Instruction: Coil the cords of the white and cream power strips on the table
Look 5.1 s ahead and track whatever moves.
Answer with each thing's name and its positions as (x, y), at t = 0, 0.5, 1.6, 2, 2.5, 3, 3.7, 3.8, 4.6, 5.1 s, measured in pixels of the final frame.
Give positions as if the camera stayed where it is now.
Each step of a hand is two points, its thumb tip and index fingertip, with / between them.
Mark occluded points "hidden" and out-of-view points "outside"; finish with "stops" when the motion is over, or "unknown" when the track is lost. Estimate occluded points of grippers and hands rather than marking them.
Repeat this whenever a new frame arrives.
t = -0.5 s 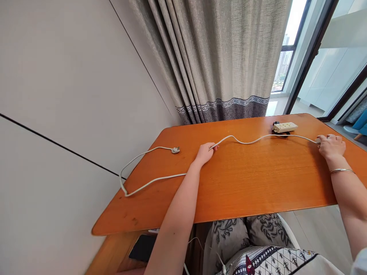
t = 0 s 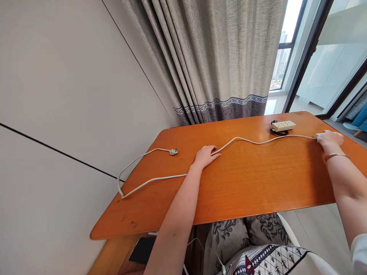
white power strip with white cord: (321, 137) (329, 139) (329, 139) (329, 139) (329, 139) (329, 139) (329, 139) (329, 139) (329, 139) (297, 146)
cream power strip with black cord: (283, 126) (275, 127) (233, 128) (266, 123) (324, 135) (341, 147) (334, 149) (349, 147) (349, 147) (317, 153)
left hand: (219, 153)/(218, 150) (221, 152)/(220, 150) (222, 141)/(218, 129) (183, 131)/(201, 127) (155, 135)/(165, 127) (196, 149)/(199, 139) (198, 145)/(199, 141) (197, 144)/(198, 140) (211, 145)/(209, 137) (228, 155)/(227, 146)
right hand: (318, 134)/(319, 133) (281, 131)/(275, 121) (235, 140)/(236, 123) (264, 119)/(272, 108) (322, 140)/(324, 128) (345, 148)/(337, 143) (332, 145)/(331, 146) (316, 142)/(313, 141) (256, 142)/(258, 144) (244, 110)/(245, 107)

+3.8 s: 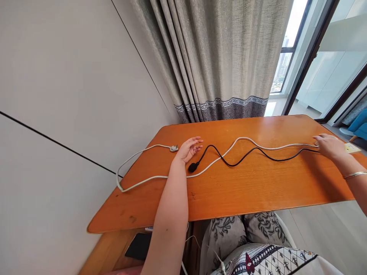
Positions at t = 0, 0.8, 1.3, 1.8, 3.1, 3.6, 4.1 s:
white power strip with white cord: (328, 142) (328, 142) (297, 147) (266, 153) (234, 160) (230, 155) (217, 137)
cream power strip with black cord: (350, 148) (350, 148) (317, 153) (285, 159) (224, 180) (218, 173) (210, 153)
left hand: (198, 142)/(199, 138) (212, 143)/(211, 135) (228, 154)/(228, 145) (221, 137)/(221, 142) (226, 151)/(226, 149) (216, 138)/(214, 145) (203, 114)/(201, 124)
right hand: (314, 145)/(311, 144) (256, 142)/(258, 145) (247, 110)/(248, 106) (209, 40)/(222, 51) unknown

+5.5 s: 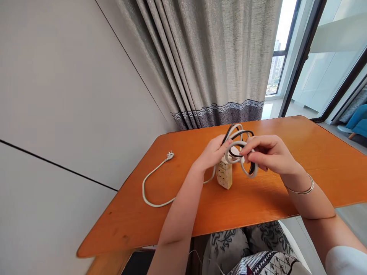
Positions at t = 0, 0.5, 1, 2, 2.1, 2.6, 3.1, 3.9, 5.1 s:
white power strip with white cord: (235, 154) (246, 166) (246, 169) (244, 177) (243, 176) (233, 163) (239, 161) (239, 173) (248, 163)
cream power strip with black cord: (224, 173) (230, 179) (232, 181) (224, 183) (225, 183) (224, 182) (215, 181) (214, 188) (229, 193)
left hand: (235, 141)/(231, 148) (253, 165)/(243, 155) (255, 160)/(243, 161) (236, 152)/(231, 157) (237, 151)/(231, 156) (232, 153)/(231, 146) (233, 147)/(236, 143) (238, 158)/(240, 155) (221, 132)/(223, 138)
right hand: (244, 157)/(240, 156) (255, 117)/(254, 116) (250, 126)/(246, 121) (241, 147)/(232, 118) (241, 145)/(230, 121) (242, 147)/(233, 126) (243, 154)/(230, 140) (244, 153)/(232, 140) (235, 137)/(229, 137)

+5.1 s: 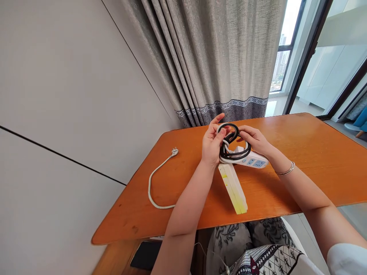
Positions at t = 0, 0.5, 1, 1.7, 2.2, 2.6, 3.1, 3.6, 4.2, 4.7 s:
white power strip with white cord: (252, 159) (238, 159) (238, 163) (253, 155) (254, 156) (256, 154) (281, 134) (269, 146) (258, 162) (264, 148)
cream power strip with black cord: (233, 188) (222, 182) (219, 182) (231, 174) (235, 174) (237, 170) (264, 137) (254, 161) (242, 181) (246, 155)
left hand: (225, 128)/(227, 134) (232, 129)/(231, 133) (232, 129)/(231, 134) (248, 163)/(244, 123) (252, 152)/(243, 127) (248, 152)/(243, 124) (227, 167)/(228, 163) (211, 135)/(210, 143) (235, 137)/(229, 125) (244, 160)/(248, 133)
right hand: (239, 133)/(233, 133) (233, 164)/(225, 132) (220, 163)/(225, 134) (251, 120)/(244, 124) (257, 117)/(251, 127) (264, 113)/(259, 122) (322, 101)/(319, 106) (280, 99)/(275, 110) (249, 121)/(249, 132) (283, 103)/(277, 113)

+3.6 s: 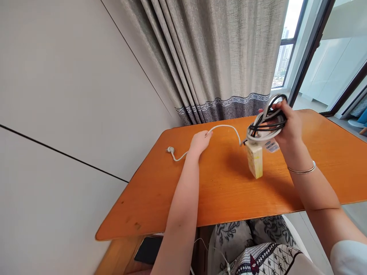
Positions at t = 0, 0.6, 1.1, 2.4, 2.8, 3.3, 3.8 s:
white power strip with white cord: (271, 144) (258, 161) (264, 146) (188, 151) (173, 150) (170, 152) (167, 155)
cream power strip with black cord: (255, 160) (242, 181) (247, 153) (179, 150) (161, 155) hidden hidden
left hand: (211, 133)/(211, 141) (235, 135)/(229, 123) (244, 159)/(248, 130) (182, 148)/(189, 148) (168, 154)/(165, 153) unknown
right hand: (282, 95)/(277, 107) (250, 118)/(249, 130) (285, 99)/(279, 110) (237, 136)/(237, 137) (234, 144)/(236, 145) (234, 147)/(233, 148) (234, 148)/(233, 149)

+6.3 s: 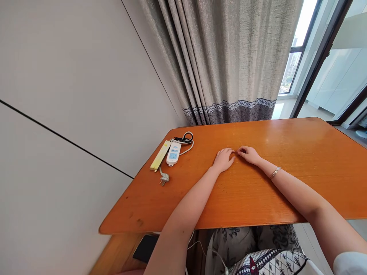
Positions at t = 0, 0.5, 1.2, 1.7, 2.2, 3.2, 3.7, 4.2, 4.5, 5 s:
left hand: (234, 157)/(235, 152) (234, 156)/(236, 152) (234, 157)/(235, 152) (234, 157)/(235, 152) (234, 157)/(235, 152) (233, 157)/(234, 152) (223, 149)/(224, 144) (185, 142)/(186, 131) (191, 139)/(192, 133) (194, 141)/(199, 134)

